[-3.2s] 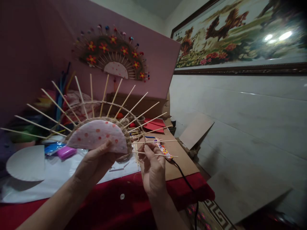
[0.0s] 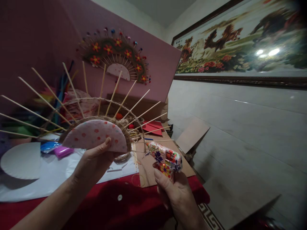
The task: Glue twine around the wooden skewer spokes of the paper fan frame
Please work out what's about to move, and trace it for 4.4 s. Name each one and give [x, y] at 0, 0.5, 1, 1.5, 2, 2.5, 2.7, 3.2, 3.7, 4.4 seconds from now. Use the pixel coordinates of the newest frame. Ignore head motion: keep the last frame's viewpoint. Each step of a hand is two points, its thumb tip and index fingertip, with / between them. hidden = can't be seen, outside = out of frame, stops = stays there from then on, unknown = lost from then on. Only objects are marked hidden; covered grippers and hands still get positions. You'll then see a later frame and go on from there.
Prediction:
floral hot glue gun: [166, 159] [174, 158] [168, 155] [173, 158] [167, 163] stops
left hand: [113, 138]/[115, 129] [114, 137]/[118, 132] [115, 139]/[123, 135] [114, 138]/[121, 135] [114, 138]/[121, 133] [115, 138]/[122, 132] stops
right hand: [155, 171]/[150, 174] [158, 165]/[154, 163] [154, 159]/[153, 147] [158, 164]/[150, 169] [155, 169]/[150, 190] [154, 169]/[152, 190] [155, 169]/[153, 190] stops

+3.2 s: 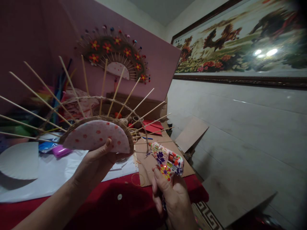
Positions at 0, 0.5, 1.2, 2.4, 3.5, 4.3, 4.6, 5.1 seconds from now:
floral hot glue gun: [167, 162] [167, 162] [168, 161] [167, 161] [168, 162] [168, 163] [172, 163] [174, 146]
right hand: [155, 168]/[153, 189] [155, 168]/[154, 190] [154, 168]/[154, 188] [155, 168]/[154, 191] [156, 168]/[155, 189] [158, 171]/[151, 175] [159, 173]/[153, 180] [166, 151]/[169, 150]

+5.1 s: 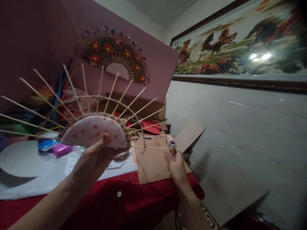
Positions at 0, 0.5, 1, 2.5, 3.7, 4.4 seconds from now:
floral hot glue gun: [171, 144] [152, 151] stops
right hand: [164, 149]/[167, 149] [158, 158]/[156, 159] [147, 144]/[147, 145] stops

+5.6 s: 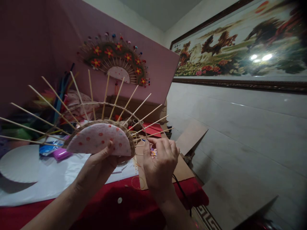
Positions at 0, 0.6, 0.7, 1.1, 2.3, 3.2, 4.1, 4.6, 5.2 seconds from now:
right hand: [149, 142]/[148, 142] [150, 140]/[149, 143] [150, 141]/[149, 143] [149, 141]/[148, 143] [161, 151]/[163, 153] [147, 136]/[147, 133] [147, 132]/[147, 134] [143, 130]/[140, 121] [143, 129]/[139, 119]

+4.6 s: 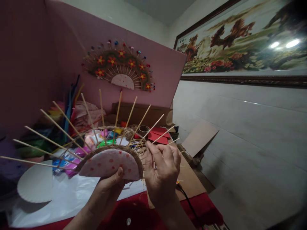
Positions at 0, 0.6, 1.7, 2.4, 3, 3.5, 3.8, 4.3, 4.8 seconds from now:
polka-dot paper fan frame with skewers and twine: [109, 155] [110, 156] [112, 157] [113, 158] [113, 159] [113, 161] stops
left hand: [124, 165]/[127, 159] [126, 166]/[130, 158] [130, 169]/[131, 157] [129, 170]/[131, 162] [129, 171]/[132, 161] [131, 173]/[132, 162] [131, 172]/[134, 161] [133, 175]/[135, 168] [136, 180]/[137, 169]
right hand: [151, 151]/[147, 142] [150, 151]/[146, 140] [147, 149]/[143, 140] [148, 148]/[145, 139] [148, 148]/[147, 140] [144, 148]/[139, 137] [143, 148]/[138, 137] [144, 149]/[138, 137] [140, 148]/[135, 136]

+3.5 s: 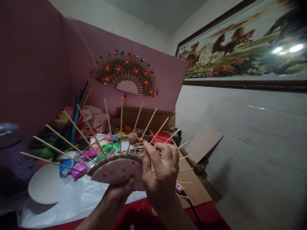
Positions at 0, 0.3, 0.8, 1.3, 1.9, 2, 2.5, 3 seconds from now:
left hand: [136, 176]/[136, 165] [136, 176]/[138, 165] [138, 179]/[140, 171] [141, 183]/[141, 172] [141, 182]/[142, 172] [141, 183]/[142, 172] [138, 176]/[140, 167] unknown
right hand: [149, 152]/[144, 141] [148, 152]/[144, 141] [149, 152]/[143, 141] [145, 152]/[140, 139] [146, 153]/[140, 142] [146, 153]/[139, 141] [141, 156]/[135, 143] [140, 156]/[135, 145]

